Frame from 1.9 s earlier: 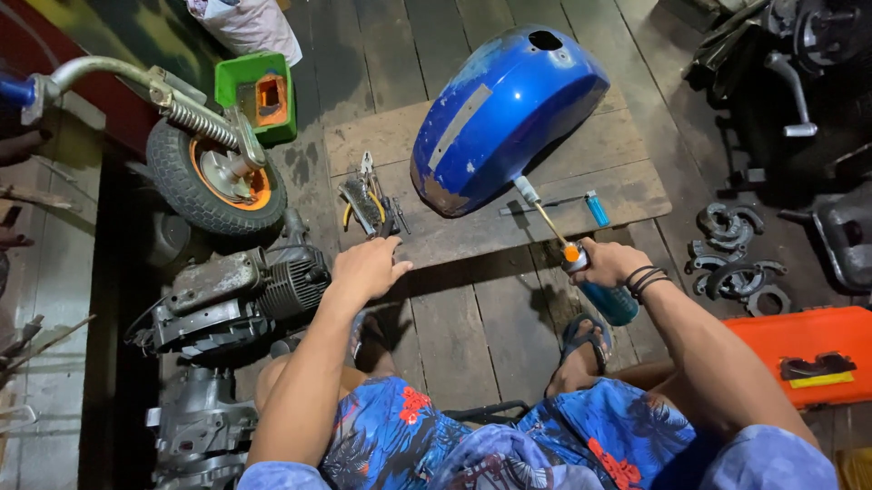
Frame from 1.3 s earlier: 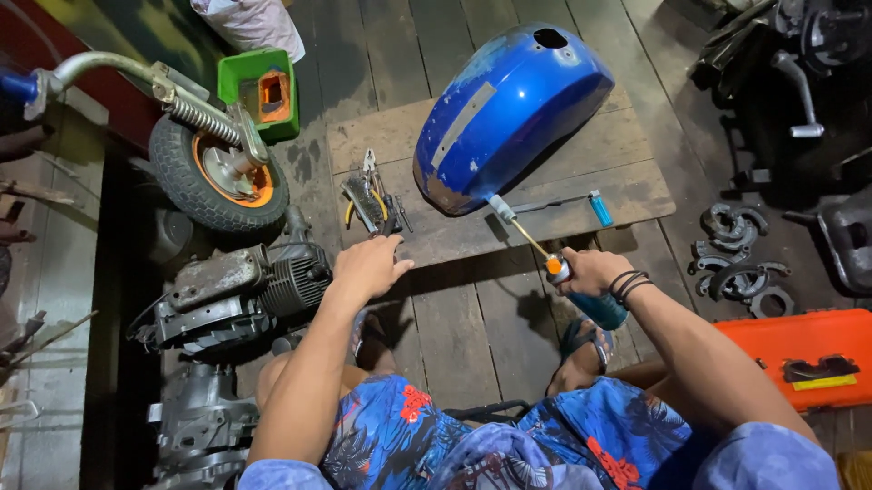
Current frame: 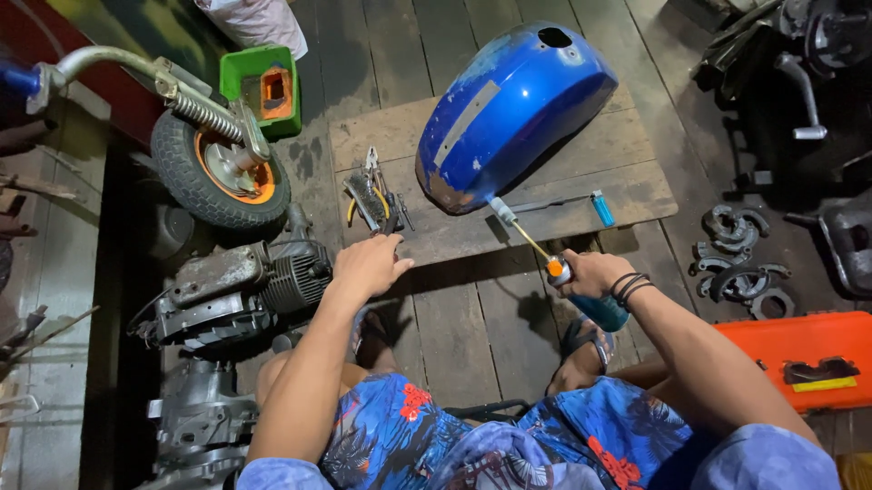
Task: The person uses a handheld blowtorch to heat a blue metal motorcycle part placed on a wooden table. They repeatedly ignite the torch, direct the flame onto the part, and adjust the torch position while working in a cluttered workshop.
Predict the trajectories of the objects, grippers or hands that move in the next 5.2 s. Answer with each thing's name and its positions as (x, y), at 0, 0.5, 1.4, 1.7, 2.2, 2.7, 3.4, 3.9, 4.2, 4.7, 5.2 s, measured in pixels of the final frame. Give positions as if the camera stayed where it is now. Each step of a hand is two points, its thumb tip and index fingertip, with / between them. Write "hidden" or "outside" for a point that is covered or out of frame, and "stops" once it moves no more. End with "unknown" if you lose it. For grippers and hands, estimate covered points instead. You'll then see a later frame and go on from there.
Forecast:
blowtorch with blue gas canister: (561, 274) (572, 269) (555, 277) (551, 278) (551, 279) (555, 280) (554, 281) (554, 282) (561, 278) (571, 272) (578, 266)
right hand: (559, 291)/(567, 266) (569, 287)/(576, 260) (555, 296)/(561, 271) (552, 297)/(560, 271) (550, 296)/(558, 274) (553, 298)/(562, 275) (555, 298)/(562, 276) (554, 299)/(562, 275) (560, 297)/(569, 273) (566, 293)/(575, 263) (571, 286)/(581, 256)

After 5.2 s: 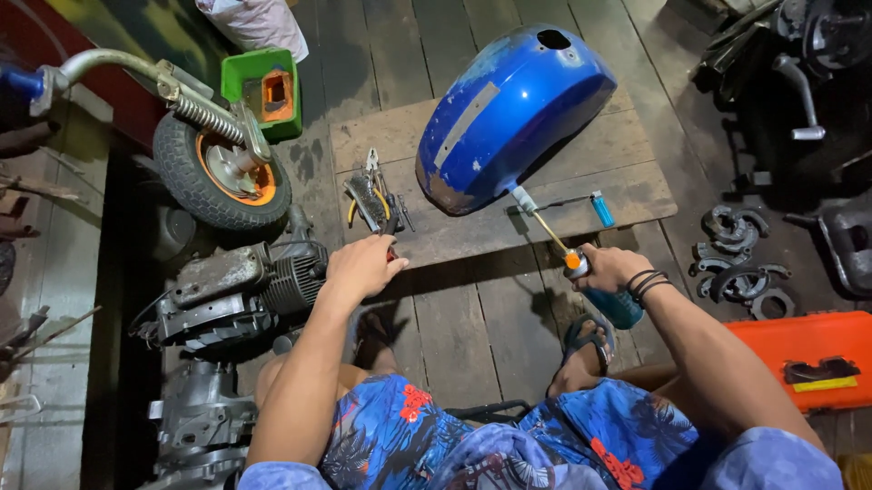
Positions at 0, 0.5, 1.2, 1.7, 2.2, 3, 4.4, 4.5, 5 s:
blowtorch with blue gas canister: (579, 267) (586, 261) (591, 256) (589, 259) (584, 263) (567, 272) (588, 252) (587, 251) (571, 258)
right hand: (571, 287)/(582, 256) (580, 280)/(589, 253) (587, 274)/(597, 250) (584, 278)/(594, 251) (579, 282)/(588, 256) (565, 292)/(569, 263) (582, 271)/(595, 249) (582, 271)/(596, 247) (565, 277)/(577, 252)

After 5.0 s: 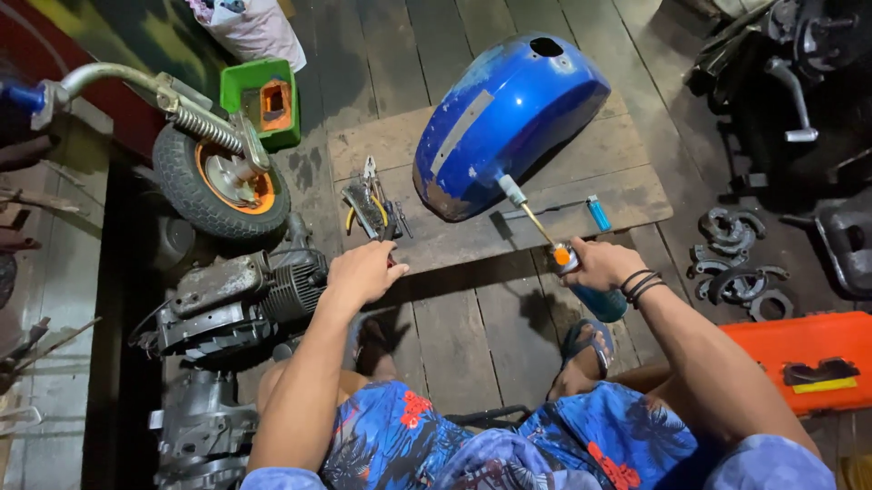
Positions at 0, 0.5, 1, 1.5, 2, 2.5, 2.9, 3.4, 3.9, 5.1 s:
blowtorch with blue gas canister: (568, 263) (553, 270) (547, 274) (548, 277) (561, 269) (567, 264) (568, 261) (572, 258) stops
right hand: (563, 281)/(574, 257) (549, 287)/(559, 264) (541, 292)/(553, 265) (545, 294)/(550, 262) (557, 287)/(561, 257) (561, 281)/(570, 254) (563, 280)/(572, 255) (566, 278)/(578, 254) stops

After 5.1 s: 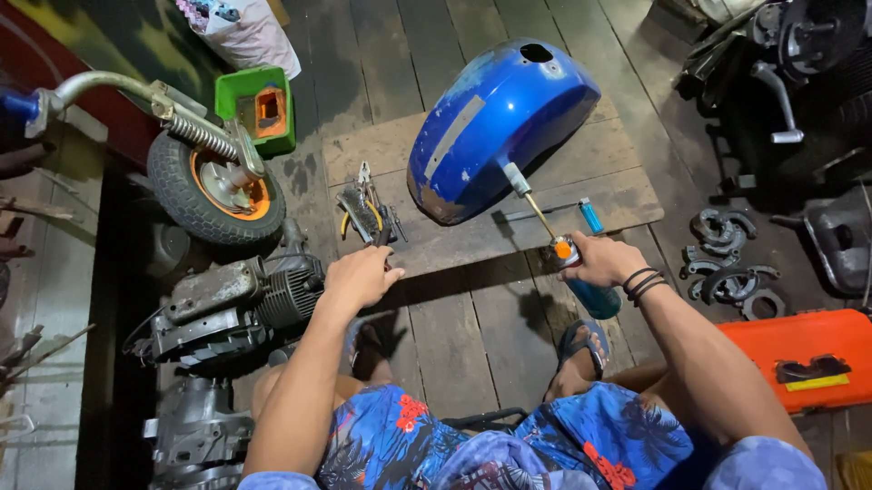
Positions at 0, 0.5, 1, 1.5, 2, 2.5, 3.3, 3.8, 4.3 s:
blowtorch with blue gas canister: (568, 256) (567, 256) (569, 255) (557, 265) (546, 273) (545, 279) (566, 268) (571, 266) (558, 276)
right hand: (562, 274)/(575, 253) (561, 275)/(575, 251) (561, 273)/(574, 249) (552, 282)/(562, 259) (544, 290)/(552, 265) (544, 295)/(548, 267) (562, 286)/(570, 257) (567, 284)/(576, 258) (557, 294)/(564, 268)

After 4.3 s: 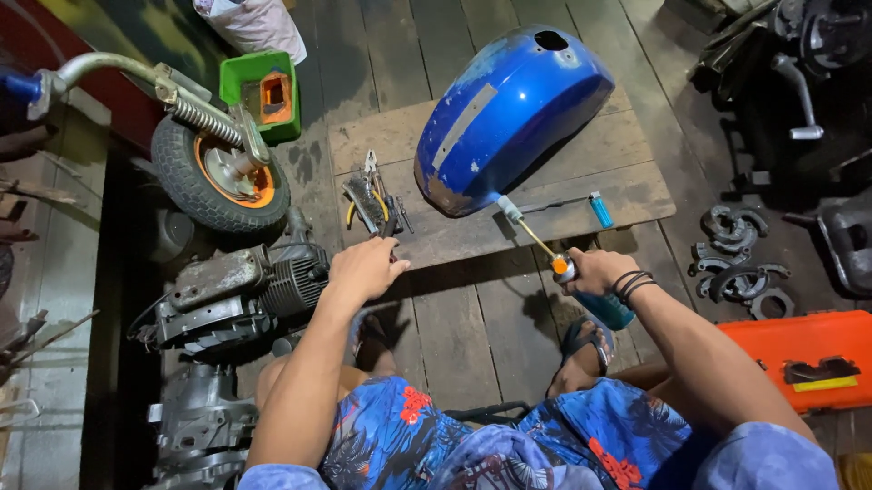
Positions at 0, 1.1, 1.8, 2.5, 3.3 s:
blowtorch with blue gas canister: (565, 271) (553, 278) (550, 279) (554, 274) (562, 270)
left hand: (404, 264)/(394, 246) (406, 265)/(395, 247) (404, 264)/(394, 247) (468, 267)/(464, 255) (547, 269)/(547, 253)

